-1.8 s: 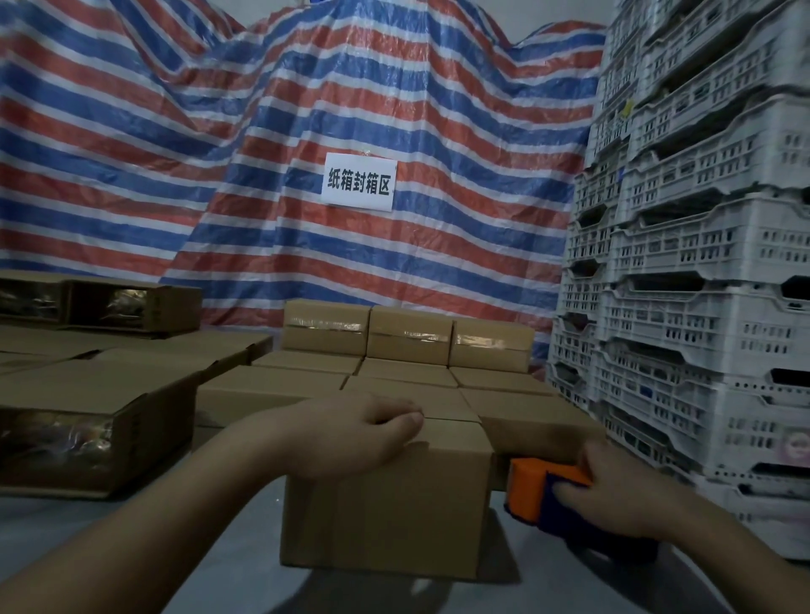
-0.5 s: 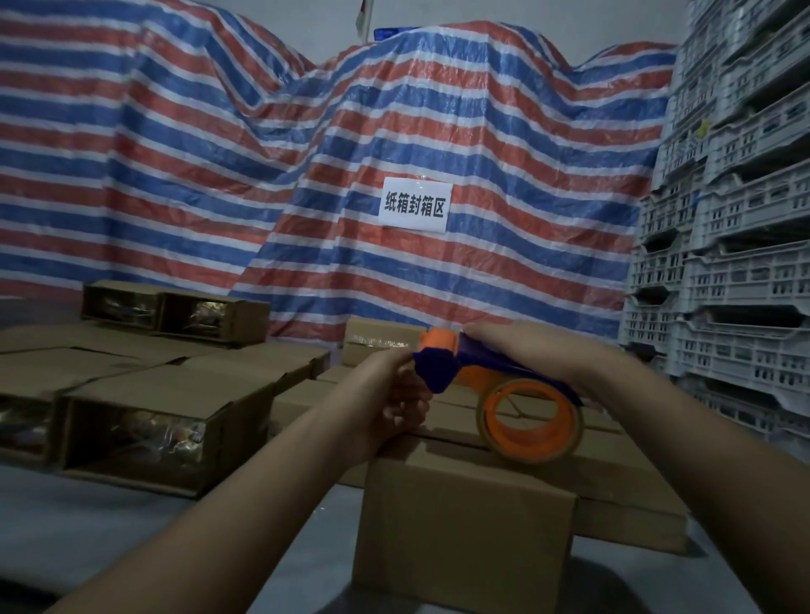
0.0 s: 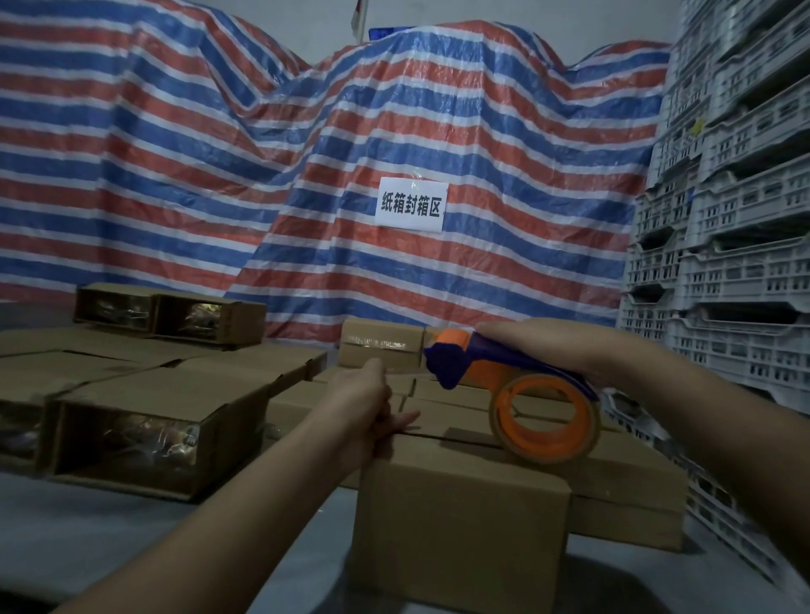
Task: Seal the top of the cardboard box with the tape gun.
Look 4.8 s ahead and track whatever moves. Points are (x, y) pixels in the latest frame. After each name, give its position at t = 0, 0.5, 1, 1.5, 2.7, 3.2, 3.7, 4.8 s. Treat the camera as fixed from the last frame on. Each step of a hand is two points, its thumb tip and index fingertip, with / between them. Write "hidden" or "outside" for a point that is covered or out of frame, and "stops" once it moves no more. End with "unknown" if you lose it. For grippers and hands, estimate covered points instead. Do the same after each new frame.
orange and blue tape gun: (513, 390) (503, 406) (482, 413) (487, 416) (569, 420) (578, 424) (652, 444) (747, 465)
left hand: (387, 371)/(394, 380) (350, 391)/(356, 406) (350, 445)/(351, 462) (366, 473)/(370, 484) (442, 474)/(413, 410) (500, 496)/(454, 402) (503, 502)/(459, 448) (596, 518)/(564, 437)
right hand: (472, 322)/(484, 364) (447, 344)/(469, 375) (425, 368)/(438, 386) (431, 375)/(434, 387) (487, 377)/(531, 398) (503, 376)/(530, 394) (554, 394)/(593, 411) (613, 412)/(675, 425)

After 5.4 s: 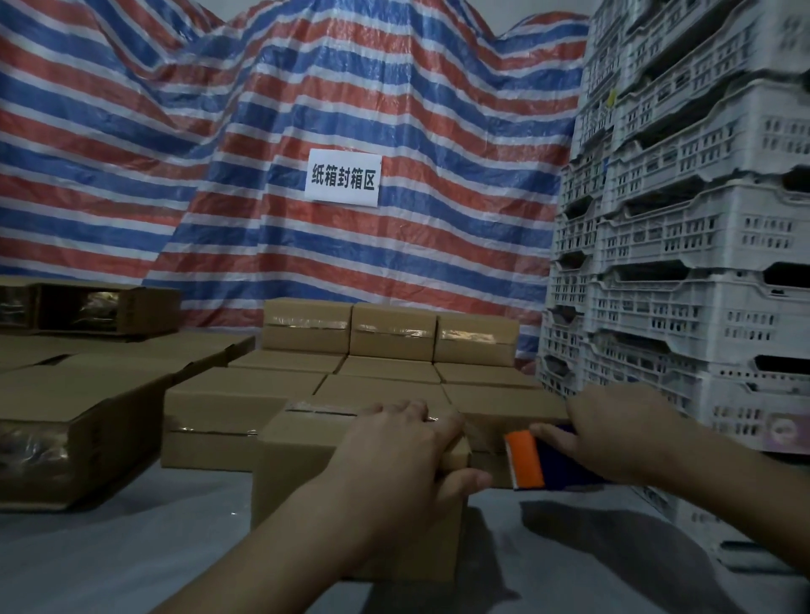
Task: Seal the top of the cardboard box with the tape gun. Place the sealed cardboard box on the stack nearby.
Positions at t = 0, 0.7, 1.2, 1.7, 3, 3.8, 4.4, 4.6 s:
orange and blue tape gun: (576, 461) (579, 512) stops
brown cardboard box: (358, 489) (359, 487) (361, 489) (363, 489) (306, 294) (291, 335) (283, 328) (283, 328)
left hand: (487, 469)/(465, 406) (489, 471)/(469, 408) (473, 502)/(452, 382) (306, 414)/(294, 351) (269, 244)/(267, 258) (233, 271)/(232, 300) (103, 291)/(108, 330) (51, 302)/(54, 351)
right hand: (524, 429)/(587, 439) (505, 342)/(483, 349) (460, 401)/(431, 402) (463, 420)/(470, 404) (354, 258)/(339, 279) (333, 306)/(336, 329) (238, 311)/(234, 334) (159, 319)/(159, 342)

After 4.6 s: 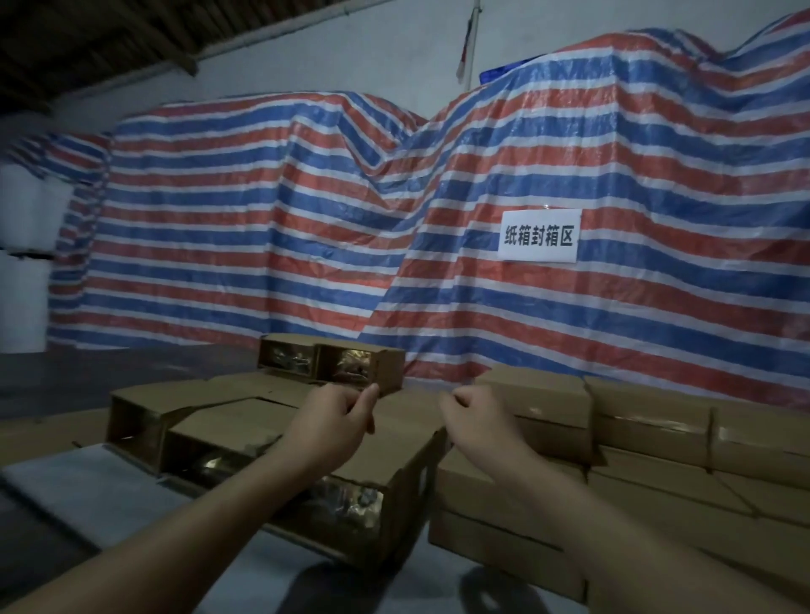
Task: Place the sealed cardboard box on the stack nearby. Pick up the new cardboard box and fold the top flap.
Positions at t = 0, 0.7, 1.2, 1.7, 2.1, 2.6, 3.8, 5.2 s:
brown cardboard box: (359, 366) (355, 363) (359, 367) (373, 310) (456, 293) (707, 456) outside outside
left hand: (378, 383)/(377, 425) (344, 351)/(339, 320) (342, 359)/(340, 341) (337, 281)/(339, 265) (411, 222)/(421, 234) (609, 316)/(630, 332) (633, 492)/(699, 552) (614, 535)/(637, 535)
right hand: (441, 399)/(448, 425) (354, 346)/(367, 337) (373, 347)/(379, 355) (403, 265)/(408, 275) (507, 238)/(504, 239) (783, 345)/outside outside/(801, 579) outside/(801, 588)

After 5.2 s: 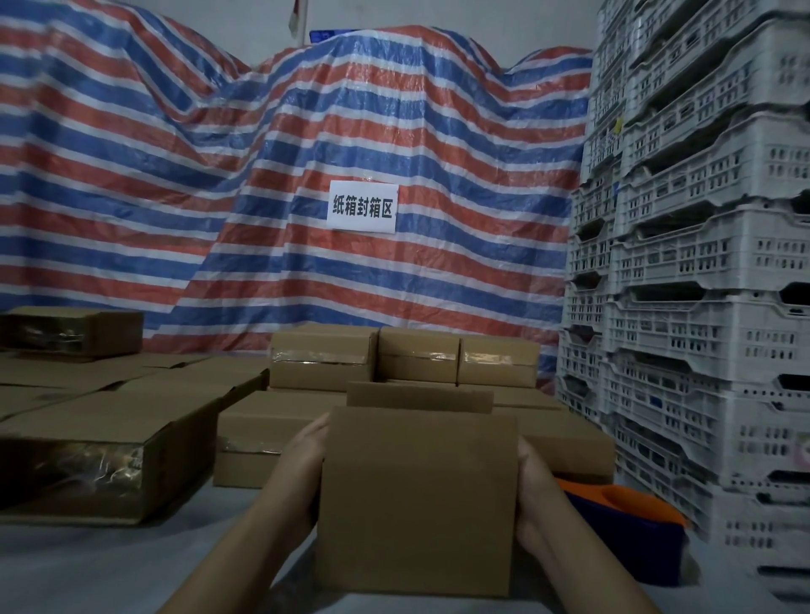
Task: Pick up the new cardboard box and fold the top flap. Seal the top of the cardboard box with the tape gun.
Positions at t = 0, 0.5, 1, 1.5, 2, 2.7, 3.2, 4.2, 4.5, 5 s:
orange and blue tape gun: (620, 529) (620, 529) (620, 529) (620, 529) (620, 529) (604, 523) (600, 492) (448, 383) (448, 383) (474, 389)
brown cardboard box: (418, 496) (418, 497) (416, 503) (417, 506) (418, 505) (418, 512) stops
left hand: (351, 429)/(365, 425) (346, 403)/(382, 415) (351, 425)/(366, 428) (349, 422)/(364, 417) (378, 403)/(389, 410) (438, 458)/(432, 411) (433, 440)/(424, 420) (381, 356)/(400, 390) (377, 368)/(391, 375) (333, 392)/(337, 404)
right hand: (488, 425)/(462, 436) (491, 422)/(464, 435) (488, 411)/(465, 417) (476, 440)/(461, 417) (475, 432)/(460, 438) (556, 474)/(598, 519) (566, 448)/(616, 510) (410, 316)/(421, 356) (411, 317)/(426, 357) (431, 330)/(426, 347)

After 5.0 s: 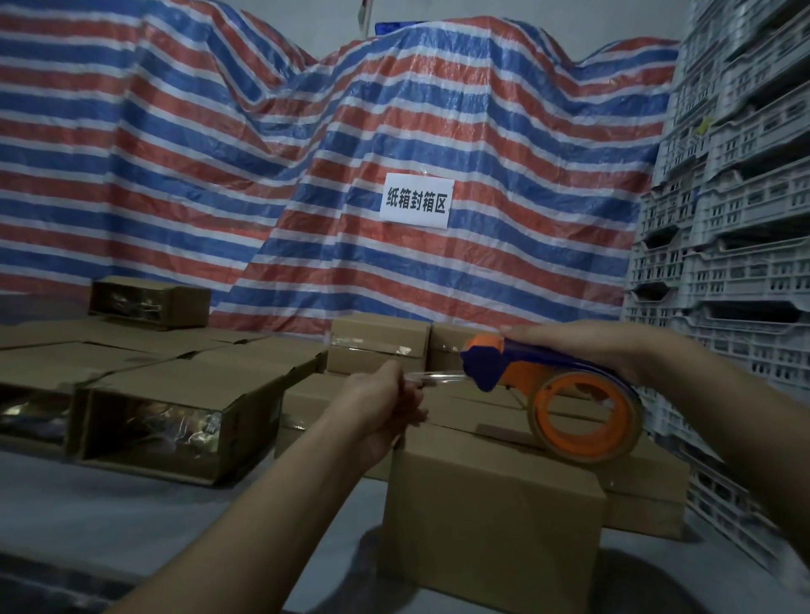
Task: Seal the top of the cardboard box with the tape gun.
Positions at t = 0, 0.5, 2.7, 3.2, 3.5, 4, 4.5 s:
orange and blue tape gun: (553, 395) (529, 405) (597, 429) (631, 448) (652, 459) (688, 480) (708, 519)
left hand: (401, 383)/(409, 395) (378, 384)/(378, 409) (474, 477)/(450, 426) (527, 493)/(499, 428) (529, 499)/(496, 438) (613, 523)/(568, 451) (615, 524)/(593, 439)
right hand: (503, 330)/(495, 347) (465, 350)/(492, 380) (522, 398)/(529, 392) unknown

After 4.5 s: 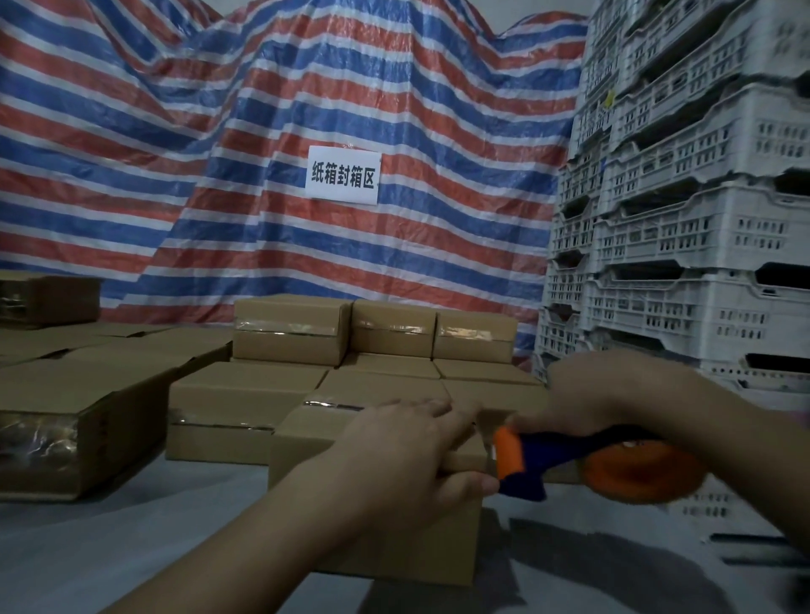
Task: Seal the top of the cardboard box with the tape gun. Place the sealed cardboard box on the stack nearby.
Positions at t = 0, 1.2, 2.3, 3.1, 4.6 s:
orange and blue tape gun: (595, 461) (546, 493) (546, 493) (546, 493) hidden
brown cardboard box: (377, 491) (359, 485) (362, 486) (414, 305) (392, 336)
left hand: (497, 480)/(485, 400) (483, 474)/(471, 403) (295, 470)/(288, 405) (382, 270)/(371, 253) (386, 313)/(362, 309)
right hand: (499, 415)/(556, 411) (464, 339)/(439, 343) (403, 502)/(447, 411) (452, 276)/(448, 300) (388, 324)/(401, 302)

